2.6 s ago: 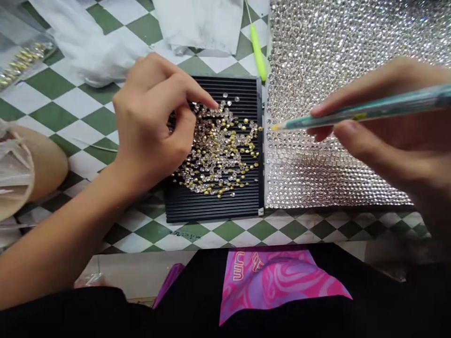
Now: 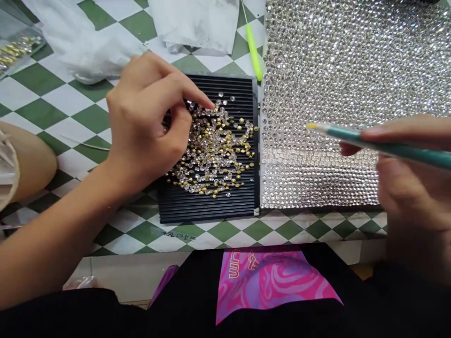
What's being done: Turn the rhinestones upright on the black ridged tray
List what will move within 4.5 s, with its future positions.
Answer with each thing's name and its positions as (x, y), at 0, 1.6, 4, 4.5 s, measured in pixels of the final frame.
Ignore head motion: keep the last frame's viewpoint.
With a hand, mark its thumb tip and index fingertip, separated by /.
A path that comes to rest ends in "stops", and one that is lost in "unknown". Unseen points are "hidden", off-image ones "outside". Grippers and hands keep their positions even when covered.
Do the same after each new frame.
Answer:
green wax-tipped picker pen: (391, 146) (427, 192) hidden (438, 199)
right hand: (356, 160)/(351, 135) (411, 190)/(410, 172) unknown

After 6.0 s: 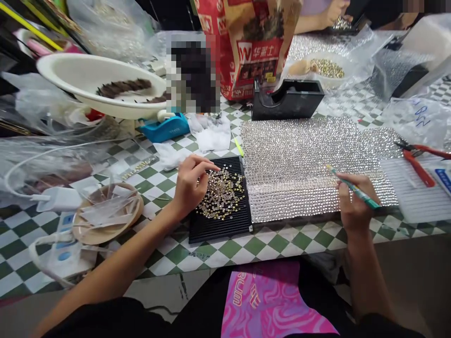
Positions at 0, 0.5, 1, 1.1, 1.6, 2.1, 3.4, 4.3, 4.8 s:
green wax-tipped picker pen: (354, 188) (376, 196) (296, 172) (274, 162) (245, 158) (327, 169) (299, 185) (314, 180) (352, 194)
right hand: (341, 185)/(337, 177) (361, 187)/(361, 179) (279, 177)/(276, 172) (261, 172)/(256, 168) (234, 168)/(233, 167) (322, 170)/(315, 165) (296, 187)/(285, 173) (314, 181)/(307, 170) (344, 192)/(342, 184)

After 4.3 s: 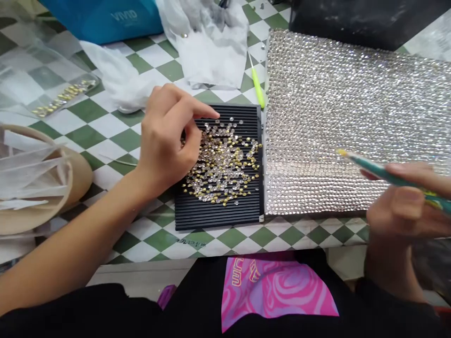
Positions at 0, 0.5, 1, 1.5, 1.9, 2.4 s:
green wax-tipped picker pen: (402, 183) (427, 204) (421, 199) (355, 189) (298, 190) (414, 177)
left hand: (187, 120)/(216, 116) (189, 123)/(211, 114) (188, 122)/(211, 107) (187, 120)/(213, 112) stops
right hand: (397, 182)/(399, 162) (410, 198)/(413, 185) (403, 195)/(404, 181) (320, 194)/(317, 175) (275, 188)/(265, 176) (419, 196)/(423, 177)

